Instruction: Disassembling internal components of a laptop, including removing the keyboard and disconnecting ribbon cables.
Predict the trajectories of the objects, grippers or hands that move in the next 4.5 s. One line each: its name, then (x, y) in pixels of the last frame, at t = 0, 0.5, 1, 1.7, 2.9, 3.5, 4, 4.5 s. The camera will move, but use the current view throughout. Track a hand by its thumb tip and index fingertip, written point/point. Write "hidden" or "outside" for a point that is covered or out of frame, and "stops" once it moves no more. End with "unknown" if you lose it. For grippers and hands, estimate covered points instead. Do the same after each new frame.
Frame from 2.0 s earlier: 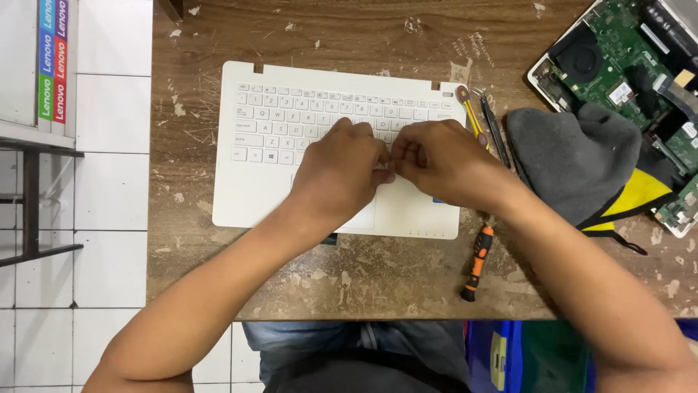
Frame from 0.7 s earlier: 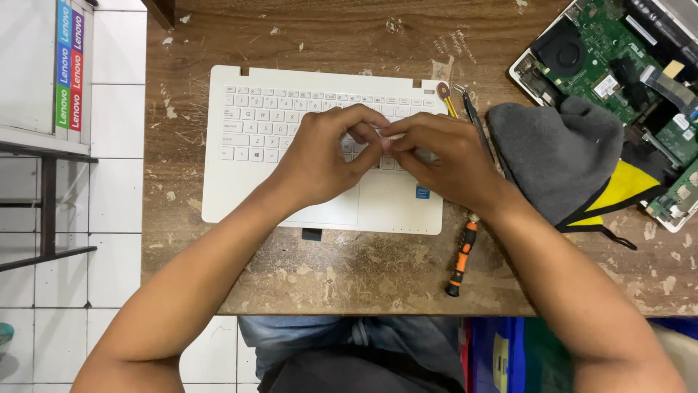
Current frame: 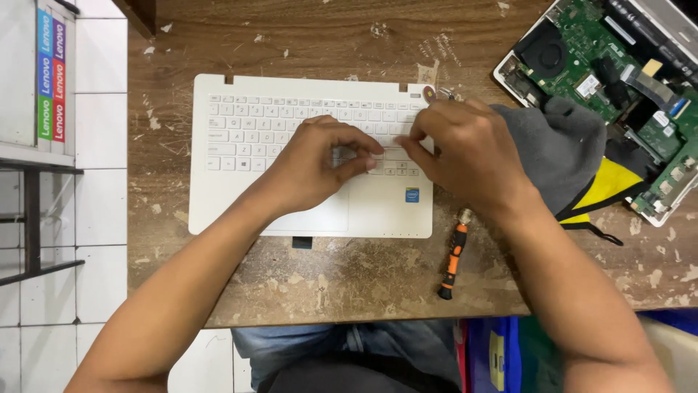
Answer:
small white keycap: (368, 146) (365, 149) (358, 125) (366, 129) (372, 141) (372, 137) (372, 134) hidden
yellow utility knife: (430, 95) (432, 112) (377, 142) (364, 163) (383, 131) (425, 118) (425, 130) (426, 131)
left hand: (371, 165)/(379, 153) (362, 148)/(373, 150) (359, 130)/(366, 118) (359, 133)/(367, 126) (370, 152)/(383, 131) (367, 151)/(373, 126) (365, 142)/(369, 129) (378, 155)/(372, 145)
right hand: (410, 136)/(421, 140) (426, 128)/(429, 127) (399, 143)/(392, 142) (389, 167)/(388, 171) (400, 138)/(402, 146) (414, 123)/(429, 125) (410, 136)/(415, 133) (411, 140)/(416, 135)

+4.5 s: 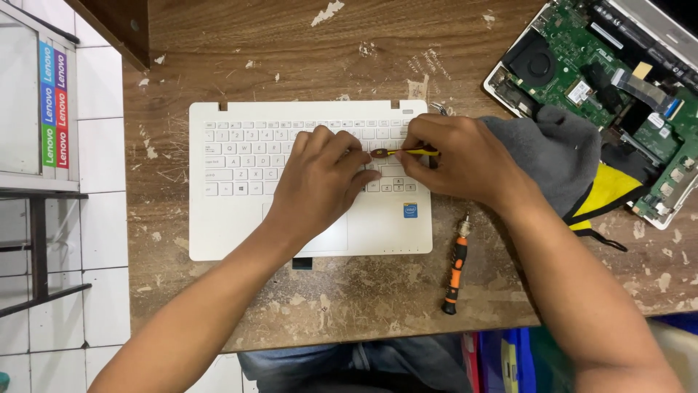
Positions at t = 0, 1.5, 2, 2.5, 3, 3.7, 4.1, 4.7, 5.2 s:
small white keycap: hidden (374, 168) (377, 166) (376, 162) (366, 157) (370, 161) (368, 157) (369, 157) (358, 148)
yellow utility knife: (416, 152) (389, 161) (391, 164) (379, 166) (389, 157) (395, 156) (395, 151) (388, 162) (407, 128)
left hand: (372, 172)/(366, 162) (376, 178)/(378, 155) (378, 182)/(379, 158) (380, 181)/(378, 159) (374, 173)/(372, 150) (376, 175)/(371, 153) (371, 173)/(372, 152) (364, 155)/(371, 153) (350, 147)/(354, 130)
right hand: (405, 156)/(409, 151) (397, 161)/(404, 169) (398, 168)/(405, 175) (384, 170)/(394, 173) (398, 152)/(408, 162) (400, 159)/(411, 165) (402, 154)/(415, 160) (395, 162)/(408, 171) (411, 134)/(411, 131)

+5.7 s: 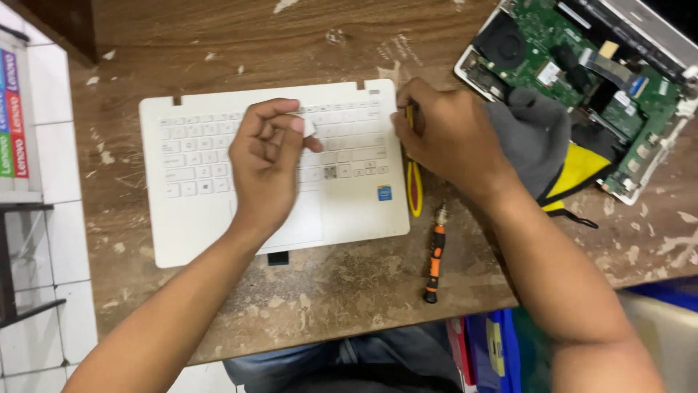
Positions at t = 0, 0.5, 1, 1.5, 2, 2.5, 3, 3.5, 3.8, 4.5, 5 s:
small white keycap: (308, 128) (339, 152) (330, 158) (326, 162) (325, 161) (348, 143) (337, 151) (334, 152) (336, 149) (328, 159) (318, 168)
yellow utility knife: (412, 166) (396, 122) stops
left hand: (293, 122)/(295, 104) (336, 148)/(329, 131) (322, 167)/(325, 159) (320, 172)/(324, 160) (320, 172)/(327, 156) (328, 166)/(329, 146) (325, 157)/(328, 158) (326, 155)/(327, 160) (326, 150)/(322, 157) (332, 168)/(327, 172) (311, 152)/(309, 147)
right hand: (400, 120)/(405, 107) (342, 163)/(334, 142) (345, 155)/(341, 160) (333, 168)/(330, 164) (335, 167)/(328, 159) (354, 156)/(344, 134) (346, 168)/(341, 141) (342, 158)/(333, 137) (346, 156)/(336, 137) (329, 162)/(331, 154) (324, 166)/(322, 161)

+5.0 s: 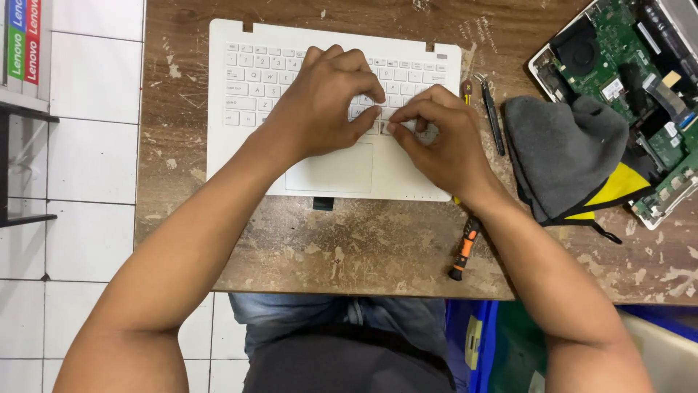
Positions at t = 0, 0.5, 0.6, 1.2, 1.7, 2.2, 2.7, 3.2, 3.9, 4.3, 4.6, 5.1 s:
white laptop keyboard top case: (333, 112) (333, 112) (333, 112) (333, 112) (333, 112) (333, 112) (333, 112) (340, 83) (399, 41) (358, 89) (347, 98) (346, 101)
left hand: (378, 111)/(378, 106) (376, 116)/(377, 105) (376, 117)/(377, 104) (373, 117)/(378, 103) (367, 136)/(381, 109) (371, 137)/(380, 112) (354, 232)/(405, 102) (374, 182)/(400, 110) (368, 37)/outside (381, 52)/outside (388, 89)/outside (388, 108)/(385, 17)
right hand: (390, 127)/(391, 122) (412, 125)/(396, 124) (408, 135)/(394, 130) (411, 143)/(388, 131) (413, 134)/(392, 126) (407, 147)/(386, 130) (413, 146)/(388, 132) (498, 68)/(484, 58) (553, 81)/(534, 83) (509, 62)/(492, 79) (502, 66)/(481, 72) (500, 64)/(478, 74)

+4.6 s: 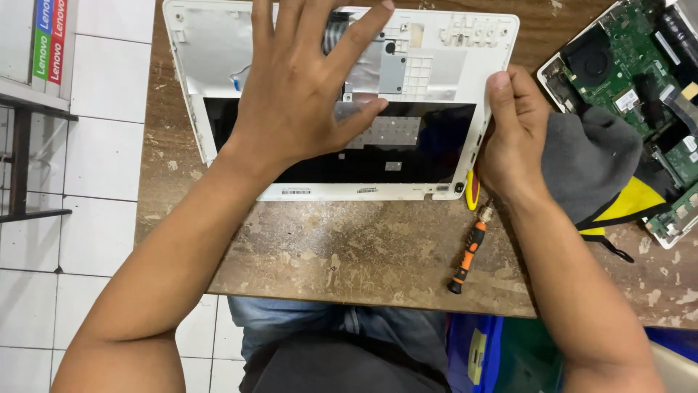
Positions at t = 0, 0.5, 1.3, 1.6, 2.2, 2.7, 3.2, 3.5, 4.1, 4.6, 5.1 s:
white laptop keyboard top case: (344, 106) (343, 109) (349, 118) (351, 139) (351, 160) (349, 158) (346, 156) (340, 142) stops
left hand: (384, 98)/(386, 4) (384, 118)/(379, 26) (392, 134)/(385, 36) (391, 113)/(387, 51) (350, 77)/(346, 66) (339, 59)/(354, 43) (349, 71)/(356, 58) (352, 76)/(348, 56) (355, 137)/(361, 88) (360, 150)/(364, 88) (359, 151)/(357, 80)
right hand: (501, 77)/(480, 82) (499, 75)/(478, 84) (493, 80)/(489, 70) (497, 73)/(495, 76) (474, 78)/(469, 71) (469, 78)/(467, 83) (444, 95)/(459, 85) (461, 89)/(455, 84) (413, 139)/(416, 127) (408, 145)/(412, 131) (407, 148)/(412, 142)

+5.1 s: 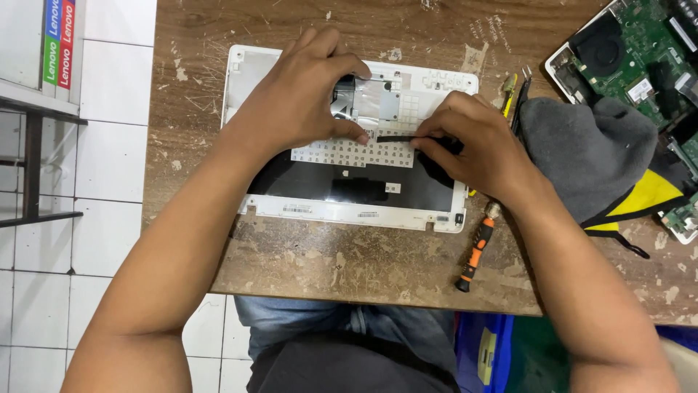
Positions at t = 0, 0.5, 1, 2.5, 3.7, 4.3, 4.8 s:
white laptop keyboard top case: (347, 139) (348, 138) (345, 147) (346, 103) (339, 121) (344, 123) (348, 118)
left hand: (365, 149)/(361, 77) (347, 102)/(355, 79) (317, 94)/(358, 74) (410, 127)/(425, 122) (348, 115)/(366, 109) (382, 88)/(382, 93) (359, 91)/(371, 77)
right hand: (413, 145)/(419, 138) (414, 146)/(423, 136) (403, 162)/(413, 153) (367, 197)/(377, 207) (394, 182)/(382, 164) (394, 188)/(389, 172) (379, 173)/(366, 163)

